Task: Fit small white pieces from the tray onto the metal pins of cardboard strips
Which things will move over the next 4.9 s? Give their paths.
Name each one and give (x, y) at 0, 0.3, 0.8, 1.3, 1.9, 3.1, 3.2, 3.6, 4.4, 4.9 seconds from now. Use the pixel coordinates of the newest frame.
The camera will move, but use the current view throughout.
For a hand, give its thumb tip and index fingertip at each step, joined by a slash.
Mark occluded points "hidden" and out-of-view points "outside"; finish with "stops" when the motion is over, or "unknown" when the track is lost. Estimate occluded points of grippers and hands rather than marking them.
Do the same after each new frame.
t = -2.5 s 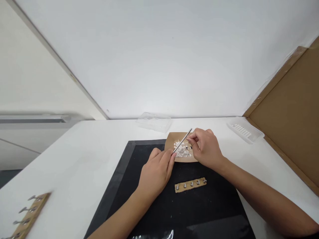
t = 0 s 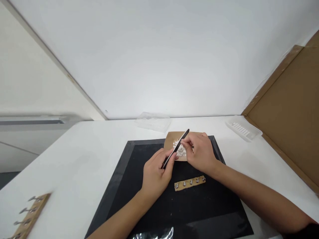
black nail file: (176, 149) (177, 148) (176, 150) (175, 150) (174, 149) (155, 155) stops
small translucent nail tip: (182, 141) (182, 139) (178, 148) (178, 149) (175, 153) (190, 164) (189, 166) (190, 170) (191, 172) (184, 179)
left hand: (174, 155)/(178, 155) (174, 155)/(178, 155) (174, 155)/(177, 154) (173, 155)/(177, 155) (173, 155)/(176, 154) (179, 166)/(187, 166) (183, 167)/(189, 167) (190, 171)/(191, 168) (191, 175)/(187, 177) (174, 158)/(172, 168)
right hand: (185, 143)/(186, 149) (184, 143)/(186, 149) (184, 145)/(185, 152) (184, 144)/(185, 150) (182, 147)/(183, 153) (194, 165)/(198, 171) (193, 167)/(196, 173) (193, 174)/(197, 183) (189, 173)/(191, 169) (177, 194)/(185, 177)

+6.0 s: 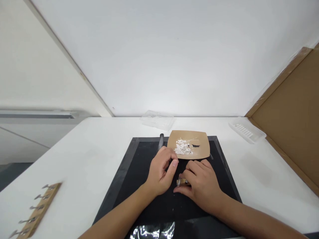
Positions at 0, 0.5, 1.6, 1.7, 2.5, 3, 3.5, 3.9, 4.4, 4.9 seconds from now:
black nail file: (159, 150) (159, 150) (159, 150) (159, 150) (159, 150) (159, 150) (159, 150) (159, 150) (160, 149) (189, 142)
small translucent nail tip: (211, 157) (211, 157) (211, 157) (211, 157) (211, 157) hidden hidden hidden (216, 147) (198, 153)
right hand: (172, 191)/(184, 179) (171, 196)/(183, 179) (175, 188)/(181, 187) (175, 188)/(182, 186) (212, 147)/(212, 148) (210, 159)/(209, 154) (211, 153)/(209, 154) (210, 153)/(210, 157) (217, 147)/(219, 150) (199, 152)/(203, 158)

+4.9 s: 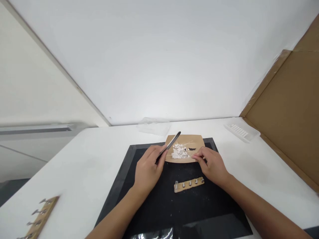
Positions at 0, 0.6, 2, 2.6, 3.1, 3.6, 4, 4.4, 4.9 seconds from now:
black nail file: (167, 148) (178, 155) (180, 154) (178, 153) (177, 151) (178, 151) (183, 159) (185, 161) (186, 165)
small translucent nail tip: (192, 157) (189, 152) (188, 149) (186, 152) (187, 155) (189, 154) (194, 152) (197, 148) (201, 148)
tan tray with white clippings: (185, 149) (185, 149) (185, 149) (185, 149) (185, 149) (185, 149) (183, 152) (184, 158) (184, 158)
left hand: (166, 151)/(167, 146) (178, 158)/(182, 155) (179, 158)/(184, 153) (177, 158)/(181, 153) (178, 159)/(183, 154) (180, 164)/(182, 158) (179, 168)/(178, 171) (183, 171)/(186, 169) (180, 169)/(193, 160)
right hand: (195, 155)/(198, 161) (192, 149)/(193, 156) (189, 150)/(192, 157) (189, 150)/(192, 157) (189, 156)/(191, 158) (191, 154)/(194, 157) (196, 151)/(198, 154) (200, 148)/(201, 152) (204, 149)/(204, 152)

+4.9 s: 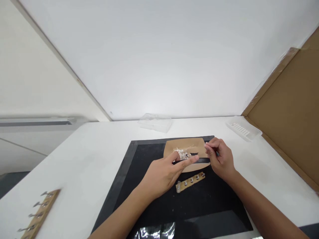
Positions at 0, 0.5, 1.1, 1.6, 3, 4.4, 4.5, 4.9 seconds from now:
black nail file: (191, 161) (184, 153) stops
small translucent nail tip: (205, 145) (195, 152) (194, 151) (196, 148) (192, 148) (188, 151) (191, 147) (189, 149)
left hand: (182, 165)/(195, 157) (180, 157)/(182, 151) (181, 158)/(186, 154) (182, 159)/(190, 154) (182, 157)/(188, 156) stops
right hand: (207, 147)/(207, 149) (198, 152)/(199, 156) (196, 152)/(196, 158) (198, 147)/(199, 153) (193, 148)/(194, 154) stops

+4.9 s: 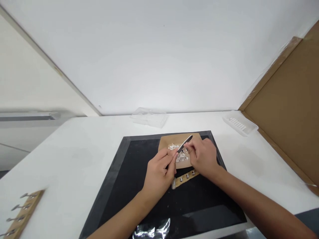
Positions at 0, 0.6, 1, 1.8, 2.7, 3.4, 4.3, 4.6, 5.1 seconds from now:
black nail file: (178, 151) (179, 148) (153, 138) (146, 148) stops
small translucent nail tip: (185, 145) (184, 147) (185, 149) (186, 151) (188, 163) (186, 163) (182, 177) stops
left hand: (178, 154)/(184, 153) (177, 153)/(183, 151) (151, 140)/(150, 138) (168, 152)/(173, 151) (185, 165)/(187, 159) (188, 168)/(183, 163) (173, 168)/(177, 166) (174, 170)/(177, 169) (175, 171)/(176, 171)
right hand: (189, 141)/(191, 148) (186, 145)/(190, 152) (187, 148)/(191, 154) (188, 151)/(193, 154) (186, 165)/(198, 173) (183, 167)/(187, 161) (178, 197)/(186, 174) (176, 195)/(184, 174) (175, 193)/(184, 174)

